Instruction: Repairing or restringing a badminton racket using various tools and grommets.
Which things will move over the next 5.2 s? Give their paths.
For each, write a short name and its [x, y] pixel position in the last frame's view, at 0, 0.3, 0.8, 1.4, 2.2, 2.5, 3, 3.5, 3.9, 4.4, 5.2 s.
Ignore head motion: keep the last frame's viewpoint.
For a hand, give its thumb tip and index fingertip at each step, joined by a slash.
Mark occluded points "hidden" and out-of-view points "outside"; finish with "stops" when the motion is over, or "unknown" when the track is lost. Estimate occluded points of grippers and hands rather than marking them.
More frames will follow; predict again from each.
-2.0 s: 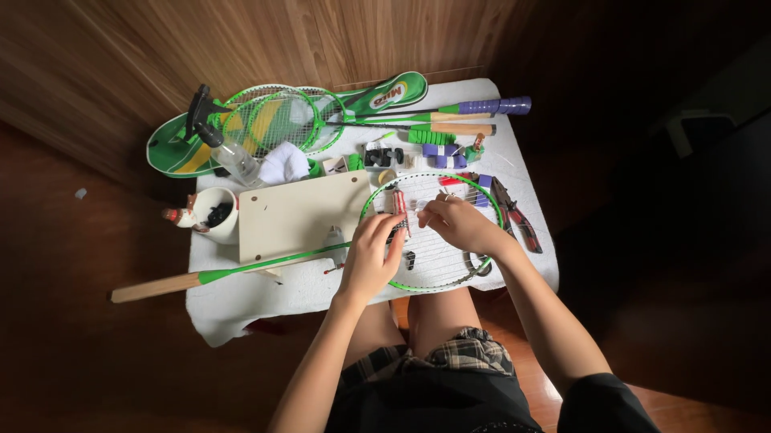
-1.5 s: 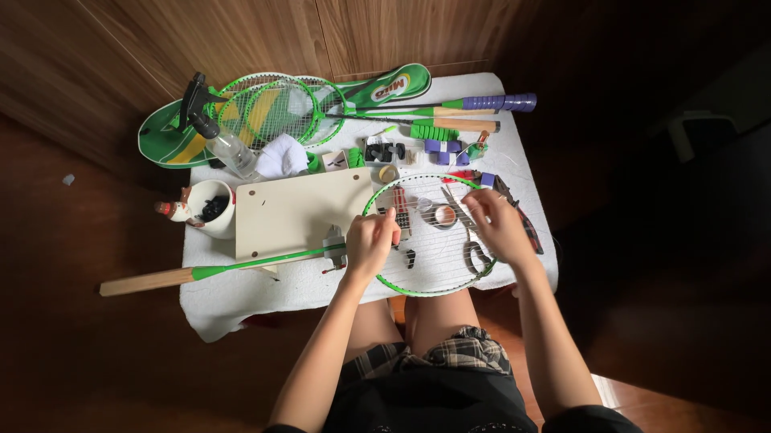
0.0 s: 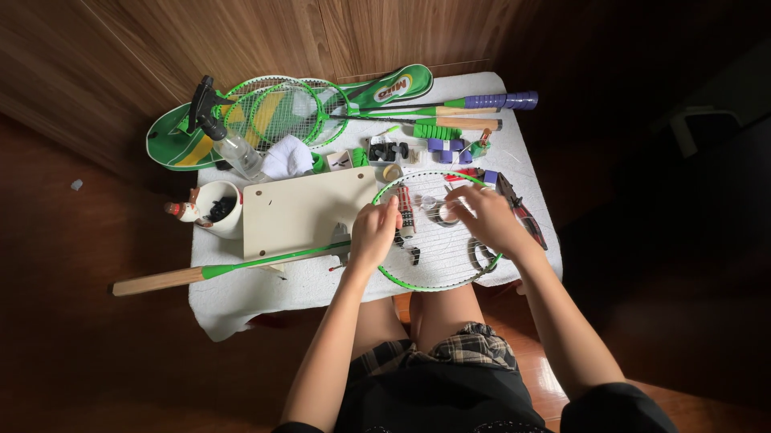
thin white racket string: [436, 203] [440, 203] [422, 209] [415, 203] [425, 204] [414, 197] [419, 197] [441, 184] [418, 196] [404, 191] [427, 196]
left hand: [392, 199]/[394, 227] [389, 198]/[390, 228] [384, 193]/[393, 224] [401, 197]/[397, 222] [377, 181]/[395, 225] [380, 183]/[399, 215] [385, 187]/[398, 212] [368, 180]/[396, 214] [370, 180]/[395, 216] [380, 184]/[397, 200] [381, 179]/[395, 217]
right hand: [449, 211]/[448, 201] [463, 205]/[462, 199] [432, 208]/[427, 206] [426, 202]/[427, 204] [443, 198]/[438, 196] [418, 197]/[423, 207] [428, 193]/[430, 202] [463, 176]/[462, 181] [427, 194]/[423, 197] [413, 195]/[414, 199] [447, 184]/[446, 185]

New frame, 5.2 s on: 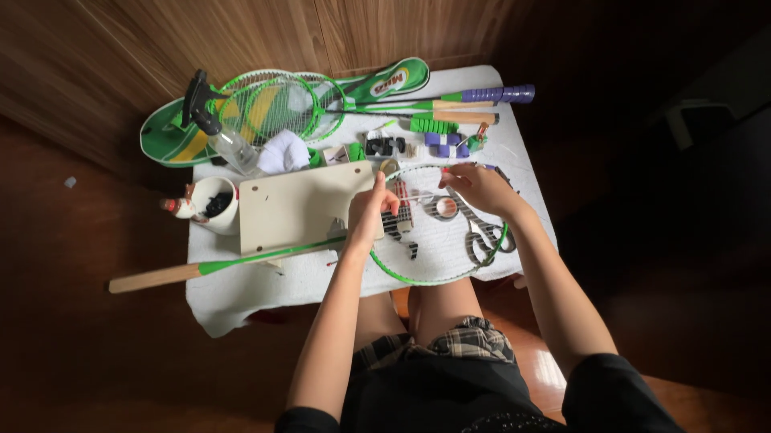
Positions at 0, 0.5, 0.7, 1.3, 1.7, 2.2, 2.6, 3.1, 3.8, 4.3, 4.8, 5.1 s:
thin white racket string: [426, 192] [411, 192] [410, 179] [428, 191] [421, 189] [418, 184] [429, 191] [430, 190] [418, 187] [404, 180] [416, 176] [428, 177]
left hand: [379, 176]/[394, 214] [388, 181]/[396, 209] [398, 187]/[396, 196] [401, 178]/[390, 214] [399, 179]/[399, 211] [409, 183]/[410, 198] [400, 180]/[401, 208] [392, 178]/[401, 206] [387, 175]/[399, 174] [391, 177]/[395, 183] [392, 179]/[398, 192] [392, 179]/[398, 191]
right hand: [446, 181]/[445, 181] [416, 187]/[423, 195] [418, 176]/[429, 190] [452, 175]/[448, 179] [429, 182]/[431, 190] [425, 181]/[432, 193] [441, 190]/[440, 190] [440, 184]/[439, 179] [427, 192]/[429, 189] [414, 184]/[415, 189] [429, 176]/[430, 171] [444, 178]/[445, 172]

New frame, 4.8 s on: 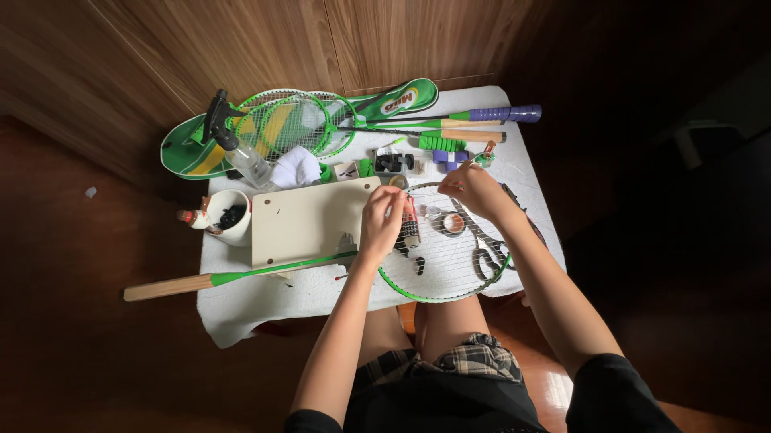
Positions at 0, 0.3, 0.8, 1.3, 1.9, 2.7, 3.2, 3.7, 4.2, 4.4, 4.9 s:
thin white racket string: [425, 190] [437, 192] [429, 187] [419, 187] [418, 196] [470, 175] [528, 154] [452, 179] [531, 147] [531, 145] [448, 174]
left hand: [402, 193]/[407, 206] [402, 193]/[407, 205] [402, 192]/[410, 200] [395, 190]/[399, 180] [414, 201]/[408, 200] [400, 193]/[397, 183] [392, 201]/[395, 194] stops
right hand: [438, 190]/[439, 186] [453, 193]/[453, 187] [446, 193]/[446, 191] [436, 191]/[430, 192] [438, 193]/[429, 189] [473, 161]/[472, 167] [487, 156]/[486, 162] [467, 167]/[458, 176] [470, 154]/[466, 166] [475, 151]/[469, 161] [464, 163]/[454, 173]

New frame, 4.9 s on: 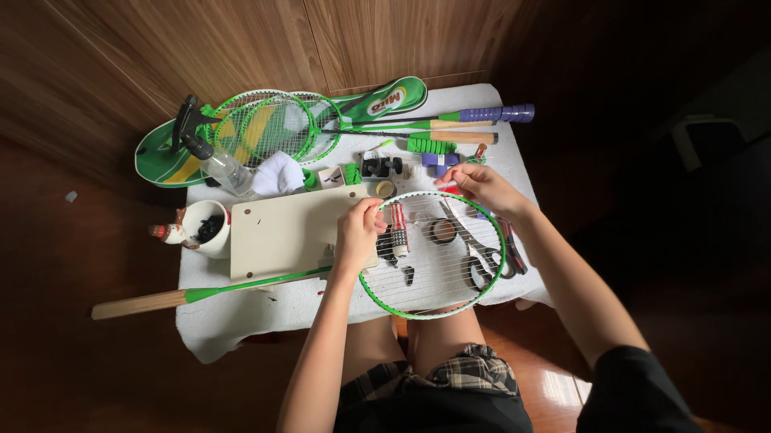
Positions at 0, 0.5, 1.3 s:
thin white racket string: [436, 184] [508, 158] [510, 201]
right hand: [453, 173]/[442, 183] [445, 163]/[447, 169] [524, 203]/[513, 202]

